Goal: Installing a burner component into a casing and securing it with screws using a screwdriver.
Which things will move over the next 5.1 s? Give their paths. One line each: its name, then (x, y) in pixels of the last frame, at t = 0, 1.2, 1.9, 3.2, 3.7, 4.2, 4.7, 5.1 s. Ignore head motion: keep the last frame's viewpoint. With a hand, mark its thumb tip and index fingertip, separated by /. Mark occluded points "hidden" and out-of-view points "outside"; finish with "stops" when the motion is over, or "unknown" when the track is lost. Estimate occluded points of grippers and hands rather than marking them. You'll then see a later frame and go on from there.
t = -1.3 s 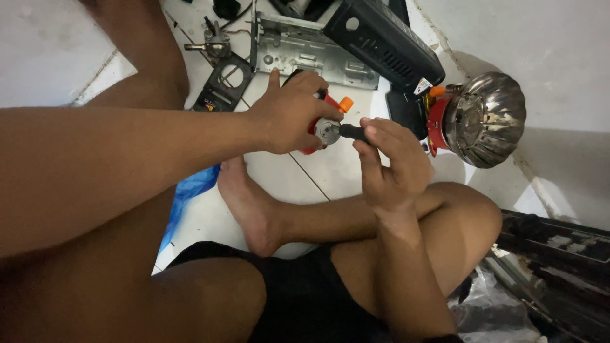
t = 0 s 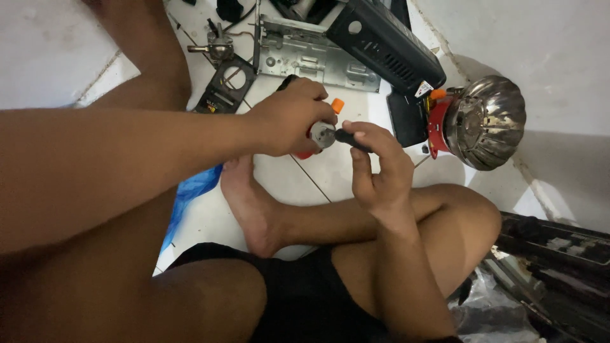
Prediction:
red camping stove with orange knob and silver valve: (311, 120) (310, 123) (319, 119) (315, 132) (322, 123) (330, 117) (322, 122) (329, 120)
black-handled screwdriver: (349, 139) hidden (405, 115) (405, 114) (428, 135) (481, 279) (329, 188) (330, 178)
left hand: (315, 150)/(329, 124) (309, 155)/(324, 129) (322, 152)/(332, 125) (325, 137)/(329, 128) (296, 156)/(344, 109) (310, 151)/(357, 88) (281, 138)/(355, 85) (287, 140)/(367, 97)
right hand: (356, 144)/(355, 133) (334, 146)/(332, 143) (401, 109)/(400, 109) (402, 107)/(402, 107) (422, 126)/(424, 124) (470, 264)/(472, 252) (347, 151)/(341, 148) (346, 141)/(339, 136)

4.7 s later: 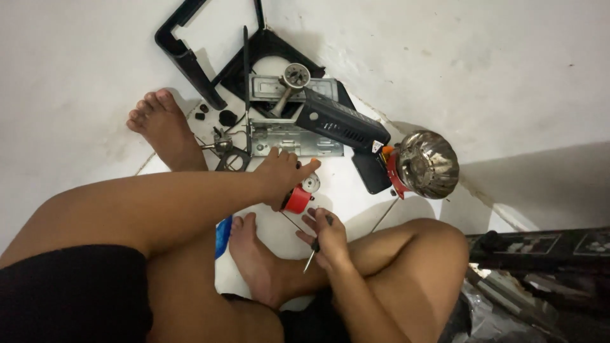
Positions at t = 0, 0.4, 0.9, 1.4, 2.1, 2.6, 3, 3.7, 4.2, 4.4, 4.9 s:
red camping stove with orange knob and silver valve: (297, 190) (301, 187) (319, 171) (335, 208) outside outside (330, 220) (300, 151) (293, 142) (292, 147) (290, 151)
black-handled screwdriver: (316, 244) (315, 234) (335, 231) (365, 285) outside outside (367, 252) (333, 184) (332, 181) (333, 187) (329, 194)
left hand: (269, 208)/(316, 159) (273, 208)/(325, 165) (289, 191)/(345, 154) (318, 215)/(378, 216) unknown
right hand: (322, 209)/(321, 209) (319, 201)/(316, 199) (347, 200)/(343, 198) (384, 258)/(374, 246) outside outside/(428, 337) (373, 227)/(369, 217) (325, 152)/(319, 152) (325, 152)/(320, 154) (323, 160)/(319, 162) (318, 168)/(313, 171)

